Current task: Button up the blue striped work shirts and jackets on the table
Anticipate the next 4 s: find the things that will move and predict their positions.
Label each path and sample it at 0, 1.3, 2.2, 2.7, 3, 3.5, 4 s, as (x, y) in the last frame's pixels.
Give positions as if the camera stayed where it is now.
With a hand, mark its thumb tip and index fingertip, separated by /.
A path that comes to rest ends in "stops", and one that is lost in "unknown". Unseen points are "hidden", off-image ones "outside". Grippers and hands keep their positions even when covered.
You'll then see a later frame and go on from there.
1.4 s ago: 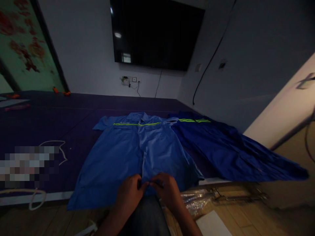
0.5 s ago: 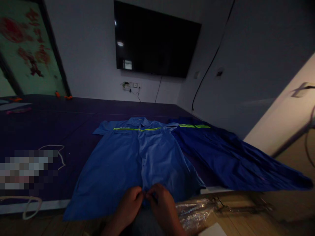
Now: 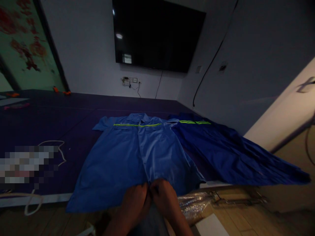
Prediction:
light blue striped work shirt: (141, 153) (141, 155) (141, 154) (139, 147) (139, 143) (140, 145) (140, 145)
left hand: (148, 193)/(148, 193) (147, 197)/(149, 200) (141, 205)/(142, 200) (135, 124)/(138, 123) (136, 128)/(136, 127) (141, 127)/(140, 125) (140, 128)/(141, 128)
right hand: (153, 187)/(150, 190) (151, 188)/(153, 189) (158, 186)/(163, 193) unknown

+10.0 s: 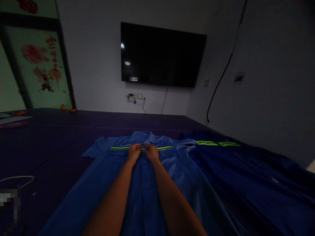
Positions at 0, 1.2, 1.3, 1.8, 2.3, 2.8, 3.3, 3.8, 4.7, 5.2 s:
light blue striped work shirt: (143, 178) (144, 178) (144, 178) (144, 178) (143, 178) (143, 179) (143, 179) (142, 178) (142, 184) (142, 186)
left hand: (142, 151)/(142, 145) (141, 151)/(143, 146) (141, 151)/(144, 146) (141, 151)/(145, 147) (142, 151)/(145, 147) (142, 152)/(144, 149) (139, 152)/(142, 145) (138, 150)/(140, 144) (139, 169)/(139, 163) (140, 167)/(143, 162)
right hand: (147, 150)/(145, 148) (147, 149)/(145, 148) (147, 149)/(145, 148) (147, 148)/(145, 147) (147, 147)/(145, 147) (147, 147)/(145, 147) (147, 149)/(143, 147) (146, 151)/(141, 147) (146, 163)/(146, 161) (142, 163)/(145, 163)

